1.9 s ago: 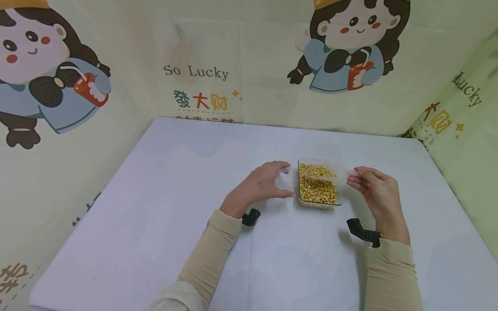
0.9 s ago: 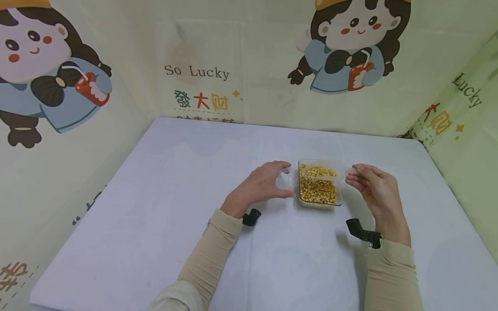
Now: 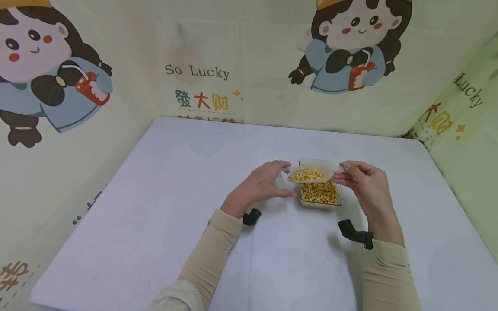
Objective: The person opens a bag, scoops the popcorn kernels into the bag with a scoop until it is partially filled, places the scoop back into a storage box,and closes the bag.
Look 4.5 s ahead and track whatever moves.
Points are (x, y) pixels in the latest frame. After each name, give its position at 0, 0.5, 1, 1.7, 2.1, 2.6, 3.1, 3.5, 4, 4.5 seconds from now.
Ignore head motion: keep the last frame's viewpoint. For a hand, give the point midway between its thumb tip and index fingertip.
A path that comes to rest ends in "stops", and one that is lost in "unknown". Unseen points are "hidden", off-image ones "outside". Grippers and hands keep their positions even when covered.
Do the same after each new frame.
translucent plastic scoop: (314, 174) (311, 174) (309, 174) (308, 174) (310, 174) (325, 172) (337, 171) (344, 175) (348, 179) (352, 182)
right hand: (344, 164) (341, 164) (338, 163) (338, 163) (341, 162) (357, 161) (368, 163) (373, 166) (378, 169) (384, 171)

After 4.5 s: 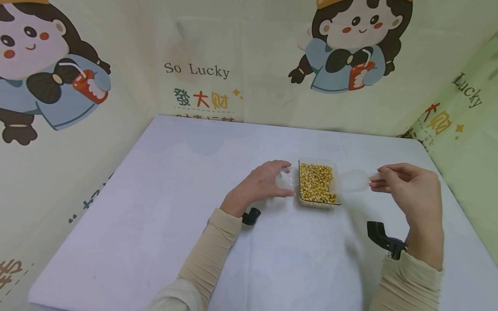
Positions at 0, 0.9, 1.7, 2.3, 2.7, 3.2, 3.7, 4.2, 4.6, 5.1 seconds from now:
translucent plastic scoop: (352, 181) (346, 183) (336, 184) (331, 185) (329, 185) (330, 186) (329, 184) stops
right hand: (384, 170) (368, 172) (356, 173) (352, 174) (349, 176) (349, 177) (348, 176) (349, 174) (350, 173) (352, 172)

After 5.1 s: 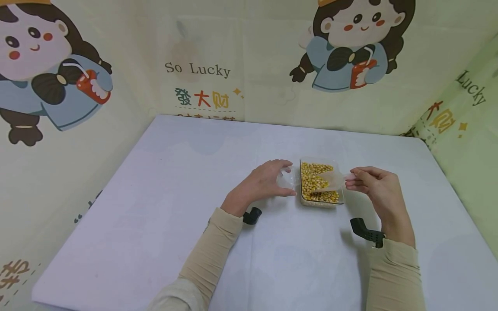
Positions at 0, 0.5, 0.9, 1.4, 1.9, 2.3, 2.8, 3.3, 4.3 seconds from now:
translucent plastic scoop: (329, 181) (329, 180) (329, 179) (329, 179) (330, 178) (330, 178) (330, 176) (327, 174) (316, 172)
right hand: (354, 171) (356, 170) (357, 170) (357, 170) (359, 171) (360, 170) (361, 169) (360, 166) (347, 162)

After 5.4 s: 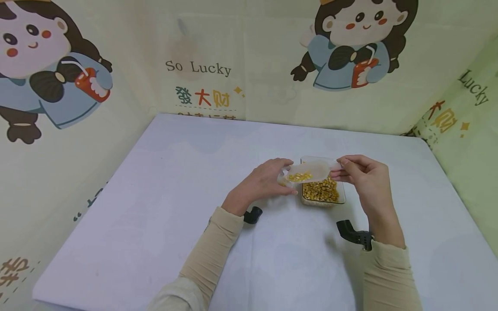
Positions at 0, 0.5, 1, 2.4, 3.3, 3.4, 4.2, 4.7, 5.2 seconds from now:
translucent plastic scoop: (311, 172) (313, 170) (321, 168) (346, 167) (352, 171) (353, 171) (343, 174) (336, 174) (333, 174)
right hand: (341, 160) (344, 159) (352, 158) (377, 158) (381, 161) (381, 160) (365, 162) (359, 163) (357, 164)

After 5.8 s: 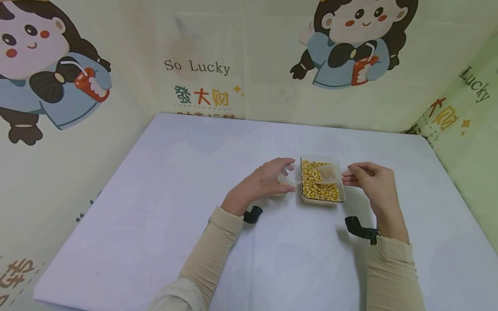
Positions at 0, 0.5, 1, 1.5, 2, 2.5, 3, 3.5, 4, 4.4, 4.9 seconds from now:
right hand: (352, 167) (352, 168) (353, 167) (354, 165) (357, 163) (360, 162) (361, 163) (362, 164) (365, 162) (363, 160) (359, 156)

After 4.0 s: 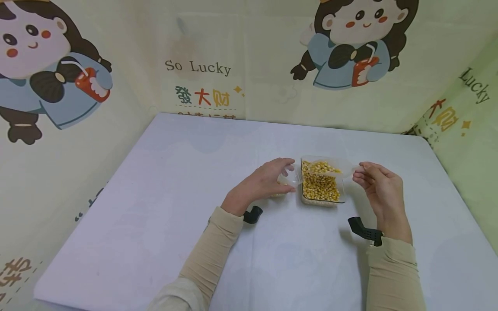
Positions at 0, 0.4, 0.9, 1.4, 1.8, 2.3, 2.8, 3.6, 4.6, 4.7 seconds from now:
translucent plastic scoop: (331, 168) (329, 168) (324, 167) (316, 168) (313, 167) (314, 167) (327, 165) (335, 173) stops
small clear plastic bag: (288, 178) (288, 178) (288, 178) (285, 178) (283, 178) (284, 177) (283, 177) (280, 177) (277, 176) (277, 175)
left hand: (295, 176) (295, 177) (296, 176) (295, 175) (294, 174) (294, 174) (294, 173) (292, 172) (290, 170) (289, 168)
right hand: (365, 163) (364, 160) (359, 157) (350, 156) (347, 156) (348, 155) (360, 155) (366, 163) (366, 159) (357, 159)

